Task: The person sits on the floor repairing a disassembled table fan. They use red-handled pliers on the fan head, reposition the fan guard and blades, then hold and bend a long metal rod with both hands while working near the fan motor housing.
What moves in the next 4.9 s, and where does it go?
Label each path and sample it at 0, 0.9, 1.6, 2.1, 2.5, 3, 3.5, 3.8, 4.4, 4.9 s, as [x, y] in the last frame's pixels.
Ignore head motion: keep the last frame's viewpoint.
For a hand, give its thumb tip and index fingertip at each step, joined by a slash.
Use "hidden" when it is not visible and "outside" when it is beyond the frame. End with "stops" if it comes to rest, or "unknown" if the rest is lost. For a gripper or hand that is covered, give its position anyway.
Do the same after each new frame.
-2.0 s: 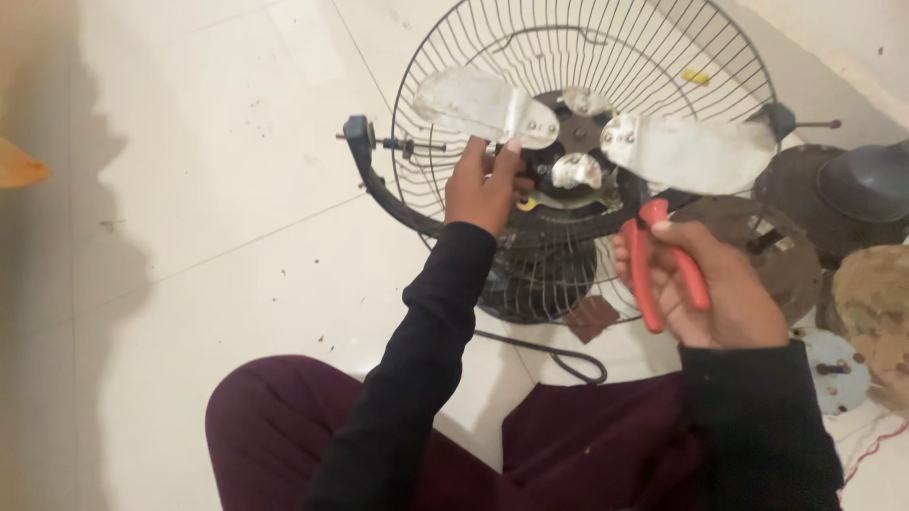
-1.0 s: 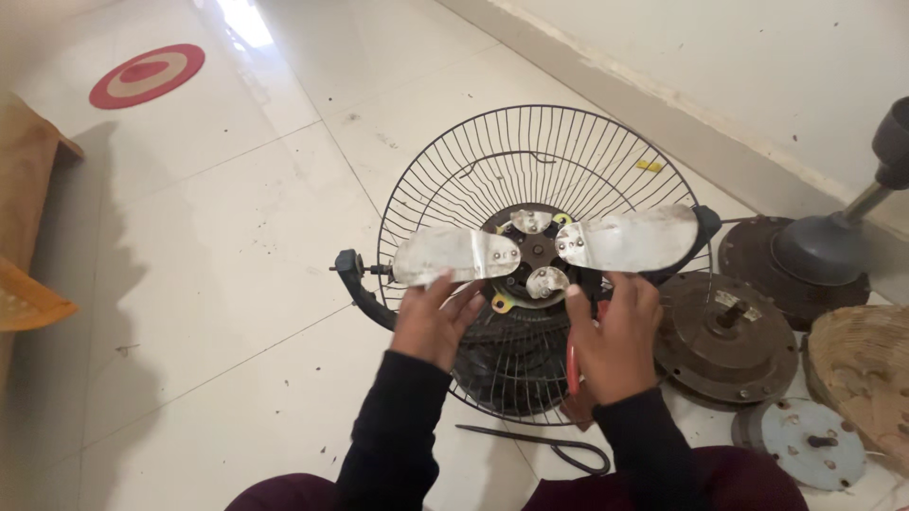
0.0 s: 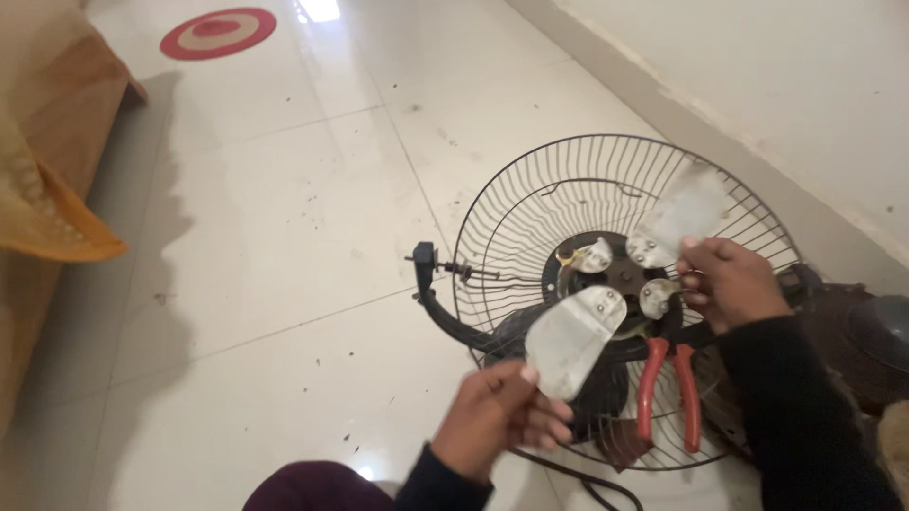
black table fan with wire guard and metal blades: [626, 277] [625, 279] [637, 275] [645, 274] [638, 283] [648, 277] stops
left hand: [530, 367]/[553, 387] [654, 454]/[685, 452] [705, 448]/[719, 426] [515, 400]/[530, 416] [534, 393]/[538, 375] [543, 396]/[546, 375] [542, 400]/[543, 379] [546, 411]/[549, 374] [542, 397]/[541, 372] [540, 401]/[539, 376]
right hand: [683, 242]/[688, 255] [689, 242]/[676, 223] [740, 293]/[754, 243] [713, 218]/[719, 181] [550, 225]/[532, 218] [681, 349]/[711, 323] [641, 386]/[684, 345] [559, 441]/[545, 396] [763, 308]/[740, 343] [687, 268]/[639, 207]

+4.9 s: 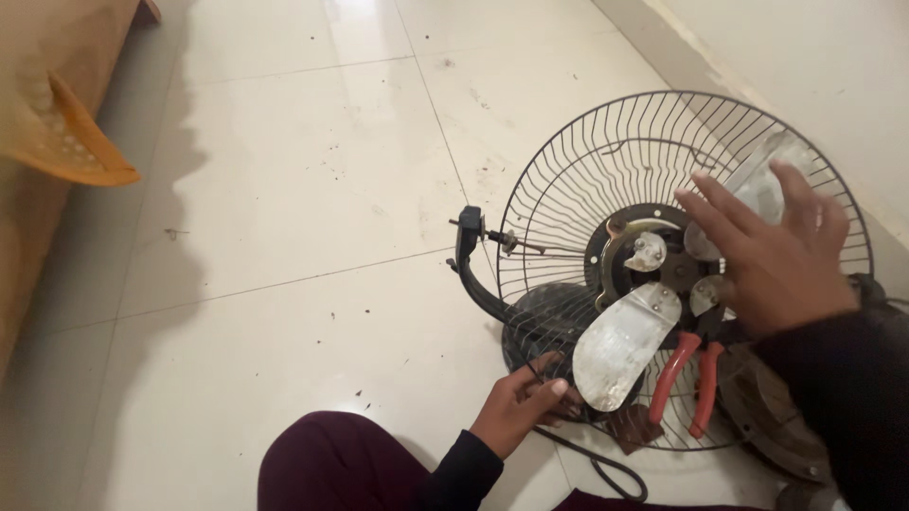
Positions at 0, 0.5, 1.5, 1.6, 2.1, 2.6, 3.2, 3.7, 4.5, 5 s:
black table fan with wire guard and metal blades: [679, 270] [670, 271] [599, 254] [585, 247] [555, 233] [584, 259] stops
long threaded metal rod: [892, 300] [892, 300] [892, 300] [892, 300] [892, 300] [892, 300] [705, 360] [710, 370] [715, 374] [710, 357]
left hand: [556, 383]/[554, 357] [552, 384]/[551, 354] [457, 313]/[472, 313] [433, 281]/[451, 288] [422, 226]/[434, 232] [461, 373]/[447, 354] [690, 361]/[701, 376] [733, 389]/[751, 376] [726, 387]/[744, 393] [719, 371]/[736, 377]
right hand: [736, 266]/[698, 196] outside [882, 334]/[835, 335] [856, 368]/[802, 363] [780, 430]/[737, 401] [769, 422]/[734, 435] [733, 394]/[728, 386] [789, 412]/[760, 415] [757, 418]/[746, 416] [763, 396]/[724, 413]

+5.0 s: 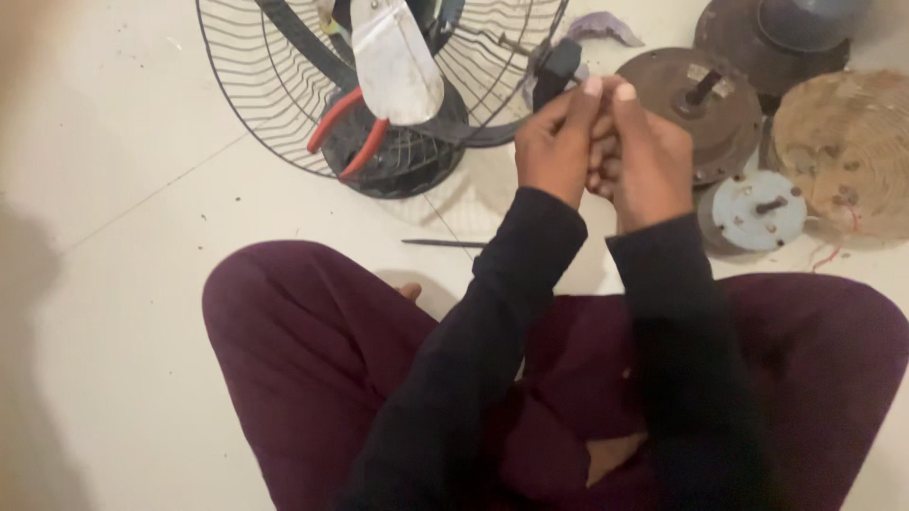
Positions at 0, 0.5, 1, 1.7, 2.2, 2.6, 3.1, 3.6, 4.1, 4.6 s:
long threaded metal rod: [578, 80] [588, 78] [592, 81] [584, 78] [590, 73] [589, 75] [581, 81] [525, 49] [500, 39] [514, 109]
left hand: [587, 89]/[610, 92] [600, 84]/[612, 93] [613, 71]/[625, 83] [602, 64]/[614, 80] [612, 75]/[630, 88] [608, 80]/[627, 93] [601, 90]/[616, 119] [499, 51]/[509, 10] [455, 10]/[450, 20] [387, 31]/[406, 19]
right hand: [630, 93]/[600, 131] [662, 89]/[618, 131] [627, 108]/[610, 95] [642, 74]/[607, 106] [650, 111]/[652, 83] [679, 129]/[633, 141] [636, 167]/[593, 189] [627, 173]/[590, 191] [614, 184]/[590, 204] [600, 163]/[575, 178]

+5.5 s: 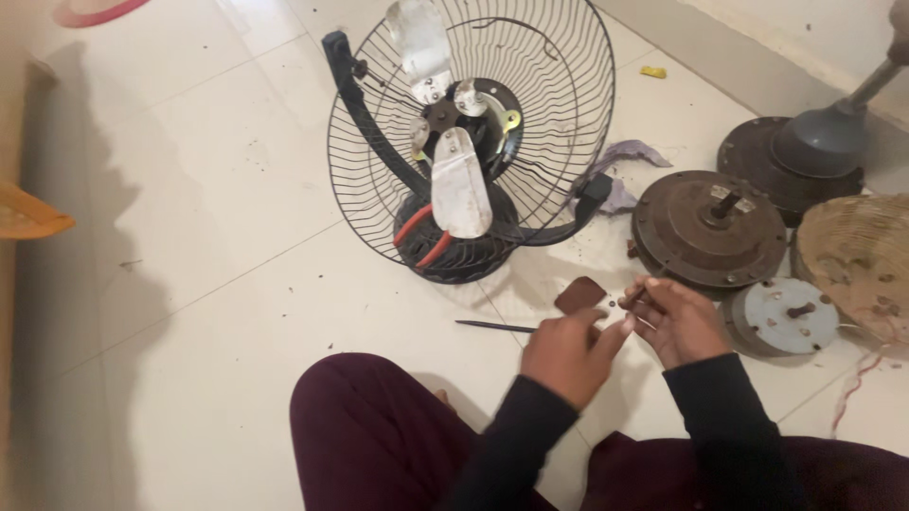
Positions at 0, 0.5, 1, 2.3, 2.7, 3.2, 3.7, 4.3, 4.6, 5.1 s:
long threaded metal rod: [585, 335] [517, 356] [521, 359] [583, 271] [511, 240] [441, 179] [438, 152] [450, 153] [461, 165] [456, 169]
small metal nut: [612, 304] [612, 304] hidden hidden hidden hidden hidden [494, 147] [499, 159] [494, 165]
short thin metal rod: [633, 297] [627, 312] [608, 289] hidden hidden hidden hidden hidden hidden hidden
left hand: [625, 327]/[605, 323] [542, 349]/[544, 365] [547, 349]/[549, 363] [568, 320]/[558, 289] [525, 285]/[523, 264] [448, 166]/[448, 176] [439, 152]/[421, 163] [428, 171]/[425, 171] [436, 178]/[430, 176] [433, 183]/[427, 181]
right hand: [654, 286]/[642, 288] [615, 318]/[627, 329] [611, 305]/[618, 303] [597, 265]/[576, 289] [621, 149]/[601, 194] [529, 81]/[521, 93] [496, 133]/[483, 129] [502, 143]/[492, 134] [496, 162]/[490, 147] [489, 168]/[484, 155]

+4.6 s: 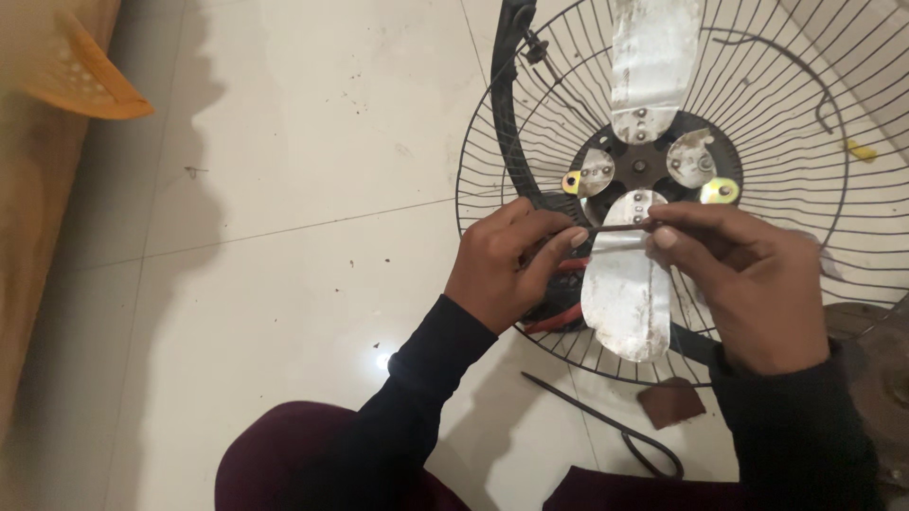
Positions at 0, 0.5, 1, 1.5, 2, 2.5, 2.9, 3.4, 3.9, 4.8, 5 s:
long threaded metal rod: [614, 229] [606, 233] [607, 240] [603, 243] [603, 248] [610, 251] [620, 259] [617, 264] [633, 261] [631, 267] [639, 265]
small metal nut: [653, 226] [644, 231] [645, 236] [642, 243] [640, 245] [650, 244] [663, 250] [657, 261] [687, 255] [678, 262] [687, 257]
left hand: [578, 237]/[569, 228] [571, 241]/[563, 234] [573, 243]/[569, 242] [569, 246]/[561, 254] [570, 249]/[558, 261] [576, 256]/[566, 267] [582, 255]/[559, 295] [585, 261]/[565, 292] [589, 262]/[580, 277] [597, 268]/[593, 280] [601, 271]/[592, 286]
right hand: [662, 241]/[657, 215] [651, 248]/[648, 225] [655, 242]/[645, 228] [652, 261]/[642, 232] [650, 266]/[639, 232] [655, 259]/[646, 236] [683, 257]/[665, 236] [684, 272]/[661, 251] [705, 257]/[679, 283] [682, 253]/[687, 255] [711, 244]/[695, 242]

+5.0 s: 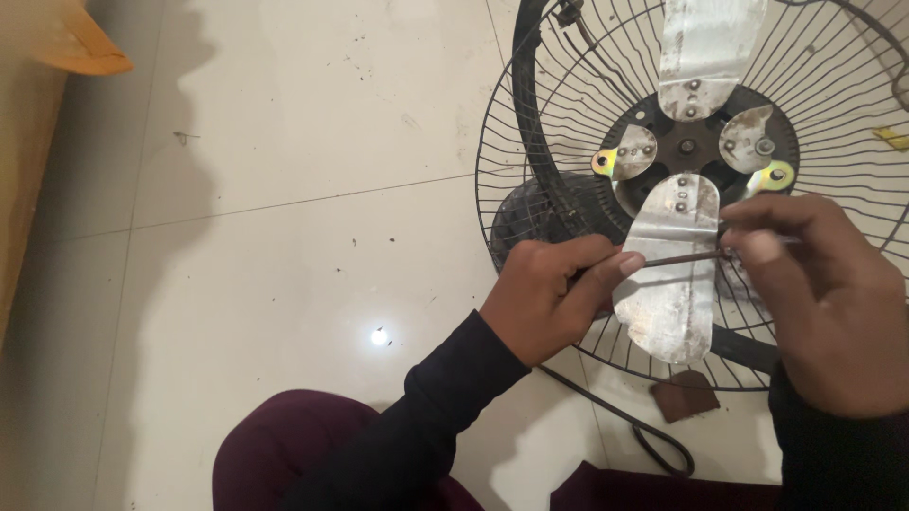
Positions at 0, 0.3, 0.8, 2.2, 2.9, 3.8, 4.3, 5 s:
long threaded metal rod: [672, 260] [674, 260] [689, 260] [690, 266] [691, 271] [739, 285] [689, 297] [540, 290]
left hand: [632, 265]/[618, 281] [635, 266]/[620, 282] [650, 271]/[640, 288] [655, 276]/[635, 294] [655, 284]/[642, 295] [701, 311]/[648, 319] [645, 307]/[602, 328] [520, 250]/[480, 285]
right hand: [754, 240]/[734, 236] [737, 224]/[728, 258] [784, 233]/[763, 271] [768, 259]/[759, 246] [749, 252]/[739, 270] [806, 239]/[787, 282] [753, 275]/[738, 312] [576, 322]/[596, 297]

